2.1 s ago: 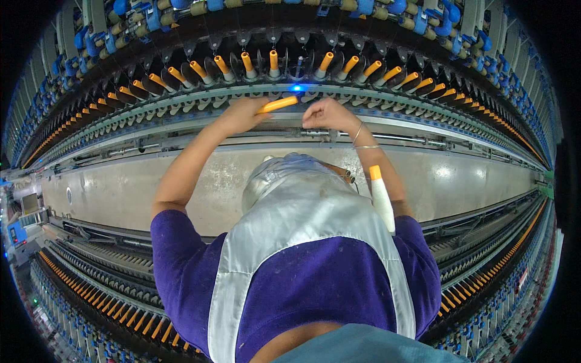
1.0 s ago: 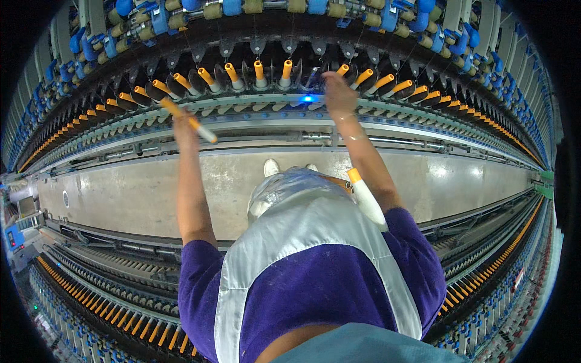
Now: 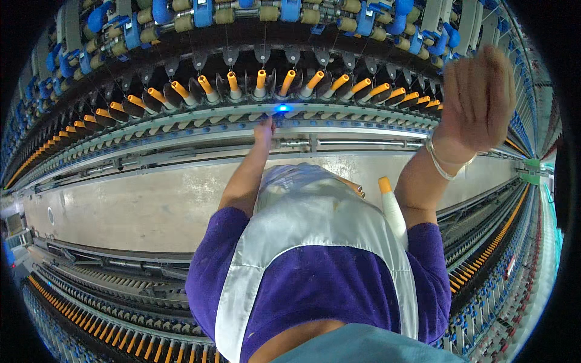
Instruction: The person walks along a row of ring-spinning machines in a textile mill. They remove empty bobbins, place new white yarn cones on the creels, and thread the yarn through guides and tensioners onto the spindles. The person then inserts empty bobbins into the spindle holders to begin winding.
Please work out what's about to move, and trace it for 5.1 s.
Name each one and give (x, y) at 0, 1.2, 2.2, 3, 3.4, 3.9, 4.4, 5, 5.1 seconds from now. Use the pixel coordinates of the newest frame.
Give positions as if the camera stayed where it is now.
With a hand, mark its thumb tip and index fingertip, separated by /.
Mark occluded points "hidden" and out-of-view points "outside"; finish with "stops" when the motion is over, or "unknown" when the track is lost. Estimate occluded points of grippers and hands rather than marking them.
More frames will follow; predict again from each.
left hand: (271, 120)/(270, 118) (348, 191)/(358, 180) (406, 215)/(403, 213) (393, 298)/(391, 295) (371, 301)/(368, 300) (382, 316)/(380, 315) (371, 312)/(369, 312) (363, 310)/(361, 311) (370, 319)/(365, 318)
right hand: (511, 80)/(494, 36) outside (408, 286)/(405, 276) (374, 324)/(376, 314) (346, 306)/(341, 305) (365, 318)/(365, 317) (374, 326)/(373, 326) (384, 345)/(384, 345) (368, 352)/(369, 350)

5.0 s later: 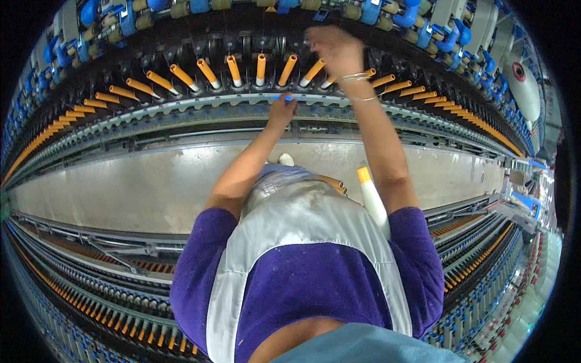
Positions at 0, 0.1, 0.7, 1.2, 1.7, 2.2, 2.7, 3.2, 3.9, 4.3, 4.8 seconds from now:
left hand: (296, 99)/(291, 89) (301, 92)/(303, 90) (289, 68)/(295, 65) (301, 56)/(304, 37) (429, 200)/(416, 212) (446, 232)/(445, 231) (474, 210)/(467, 214) (497, 173)/(493, 177) (503, 184)/(503, 184) (502, 167)/(502, 166) (494, 170)/(494, 173)
right hand: (317, 48)/(313, 46) (352, 52)/(345, 54) outside outside (425, 120)/(421, 121) (424, 184)/(423, 182) (466, 208)/(467, 216) (497, 187)/(494, 186) (504, 190)/(503, 190) (504, 171)/(504, 171) (501, 157)/(500, 154)

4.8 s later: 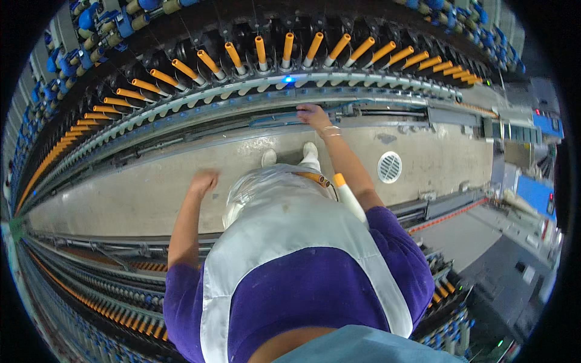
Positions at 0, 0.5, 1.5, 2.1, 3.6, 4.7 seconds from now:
orange bobbin with a band of white yarn: (288, 51) (288, 51) (259, 51) (219, 93) (348, 116) (343, 143)
left hand: (217, 174)/(215, 182) (270, 104)/(263, 87) (223, 8)/outside (187, 68)/(205, 52) (373, 145)/(367, 129) (366, 168)/(365, 151)
right hand: (296, 114)/(295, 107) (282, 93)/(281, 93) (317, 93)/(317, 92) (290, 72)/(290, 72) unknown

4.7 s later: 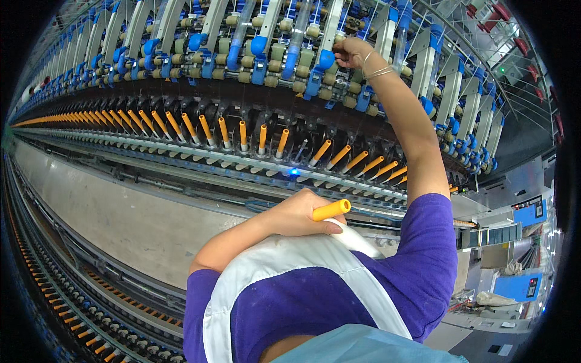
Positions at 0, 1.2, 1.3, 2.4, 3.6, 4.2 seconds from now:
orange bobbin with a band of white yarn: (327, 212) (268, 22) (268, 22) hidden hidden hidden
left hand: (340, 233)/(341, 224) (229, 279)/(226, 277) (230, 307)/(232, 306) outside outside outside
right hand: (333, 43)/(332, 46) (233, 221)/(238, 216) (228, 229)/(234, 223) (157, 354)/(158, 346) outside outside

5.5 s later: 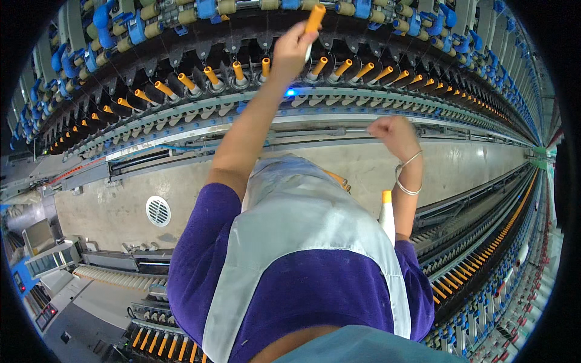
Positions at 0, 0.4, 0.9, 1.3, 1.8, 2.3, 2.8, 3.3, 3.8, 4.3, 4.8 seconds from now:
orange bobbin with a bulge of white yarn: (311, 29) (298, 66) (294, 70) (294, 70) (294, 70) (294, 70) hidden hidden hidden hidden hidden
left hand: (315, 38)/(314, 31) (302, 64)/(286, 44) (278, 96)/(281, 99) (300, 97)/(302, 97) (324, 50)/(327, 47) (340, 110)/(344, 116) (307, 191)/(307, 187) (290, 294)/(287, 294) (267, 358)/(265, 357) outside outside
right hand: (376, 125)/(377, 125) (455, 76)/(440, 53) outside (318, 73)/(317, 71) outside outside (328, 221)/(335, 217) (260, 302)/(255, 302) (242, 316)/(237, 312) outside outside

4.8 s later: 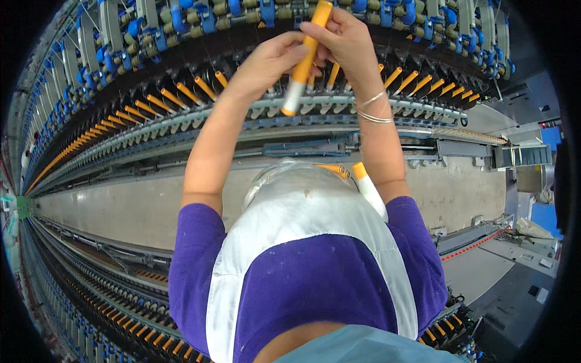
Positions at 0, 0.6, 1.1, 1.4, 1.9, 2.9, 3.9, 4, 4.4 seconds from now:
orange bobbin with a band of white yarn: (307, 58) (271, 62) (270, 70) (274, 70) (322, 65) (328, 75) (313, 43) (304, 43) (322, 57)
left hand: (295, 38)/(306, 40) (247, 33)/(276, 26) (250, 38)/(275, 32) (259, 38)/(281, 36) (309, 24)/(330, 18) (317, 26)/(336, 16) (275, 34)/(289, 32) (266, 30)/(279, 28) (297, 26)/(309, 28)
right hand: (324, 26)/(321, 26) (293, 94)/(296, 108) (285, 115)/(286, 124) (350, 104)/(344, 117) (325, 104)/(315, 94) (325, 133)/(328, 132) (395, 117)/(390, 127) (447, 145)/(442, 152) (457, 171)/(451, 166)

